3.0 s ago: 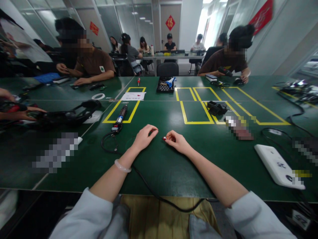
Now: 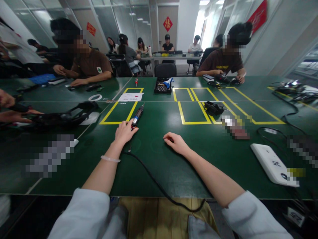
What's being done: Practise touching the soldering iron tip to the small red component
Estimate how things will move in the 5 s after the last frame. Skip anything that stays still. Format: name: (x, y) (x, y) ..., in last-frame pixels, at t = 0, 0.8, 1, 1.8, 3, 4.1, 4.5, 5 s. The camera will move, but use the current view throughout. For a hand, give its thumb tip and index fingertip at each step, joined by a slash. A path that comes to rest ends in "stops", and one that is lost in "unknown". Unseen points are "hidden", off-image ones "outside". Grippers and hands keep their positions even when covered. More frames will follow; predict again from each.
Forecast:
black and blue corded soldering iron: (136, 118) (113, 118) (113, 118) (113, 118) (114, 118) (155, 126) (162, 130) (163, 130)
small red component: hidden hidden (142, 126) (161, 140) (160, 141) (160, 139) (162, 140) hidden
left hand: (138, 128)/(134, 120) (117, 124)/(116, 124) (138, 127)/(139, 126) (161, 140)/(163, 135) (118, 127)/(112, 122) (156, 140)/(155, 128) (160, 145)/(162, 132) (161, 144)/(162, 132)

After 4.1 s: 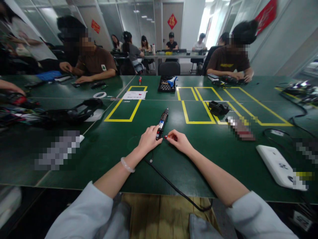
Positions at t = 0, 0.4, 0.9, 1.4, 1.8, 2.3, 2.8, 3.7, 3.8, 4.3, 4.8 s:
black and blue corded soldering iron: (161, 124) (168, 128) (170, 128) (170, 127) (168, 124) (132, 115) (123, 115) stops
left hand: (161, 138)/(160, 126) (165, 143)/(167, 130) (166, 143)/(167, 130) (167, 140)/(167, 129) (164, 137)/(163, 126) (133, 125)/(128, 119) (124, 125)/(120, 122) (166, 140)/(168, 133) (165, 138)/(167, 133) (166, 141)/(168, 137) (165, 141)/(167, 140)

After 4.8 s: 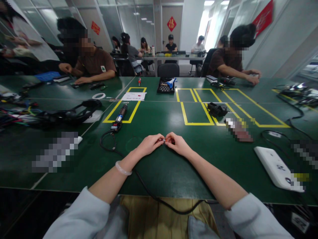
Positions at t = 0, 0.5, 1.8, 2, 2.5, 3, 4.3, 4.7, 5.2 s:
black and blue corded soldering iron: (119, 118) (119, 118) (161, 126) (169, 129) (171, 130) (172, 129) (124, 116) stops
small red component: (164, 140) (165, 140) (165, 139) (167, 139) hidden hidden hidden hidden (119, 123)
left hand: (164, 142)/(165, 141) (130, 124)/(124, 117) (157, 140)/(157, 129) (162, 144)/(165, 132) (163, 145)/(167, 132) (167, 142)/(168, 131) (124, 125)/(119, 121) (124, 124)/(121, 123) (123, 125)/(120, 124)

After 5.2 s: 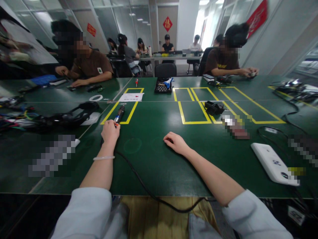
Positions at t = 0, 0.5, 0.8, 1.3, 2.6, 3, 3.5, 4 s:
black and blue corded soldering iron: (119, 118) (119, 118) (119, 118) (119, 118) (119, 118) (125, 119) (155, 125) (166, 130)
small red component: (116, 124) (118, 122) (157, 135) (163, 139) (162, 140) (162, 140) (162, 139) (164, 139)
left hand: (120, 126)/(117, 125) (123, 122)/(123, 121) (157, 137)/(159, 131) (162, 142)/(165, 131) (122, 128)/(116, 123) (130, 130)/(124, 123) (154, 140)/(153, 128) (162, 145)/(163, 133)

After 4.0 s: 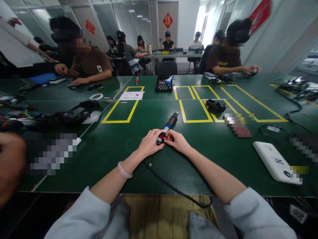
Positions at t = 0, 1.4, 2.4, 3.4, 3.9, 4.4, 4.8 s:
black and blue corded soldering iron: (167, 128) (141, 118) (118, 116) (117, 119) stops
left hand: (163, 144)/(164, 131) (139, 131)/(136, 121) (118, 125)/(115, 126) (164, 141)/(166, 132) (164, 140)/(165, 138) (135, 124)/(132, 118) (121, 127)/(114, 124)

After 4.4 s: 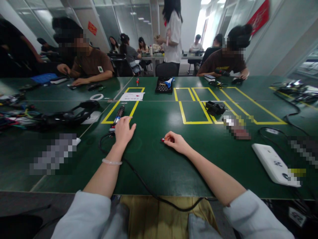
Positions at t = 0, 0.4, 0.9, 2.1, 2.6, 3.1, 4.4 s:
black and blue corded soldering iron: (117, 119) (117, 119) (133, 120) (168, 129) (166, 126) (130, 116) (119, 115)
left hand: (135, 125)/(132, 118) (121, 127)/(115, 124) (137, 131)/(132, 126) (164, 144)/(164, 132) (161, 139)/(159, 129) (130, 126)/(126, 121) (164, 140)/(167, 133)

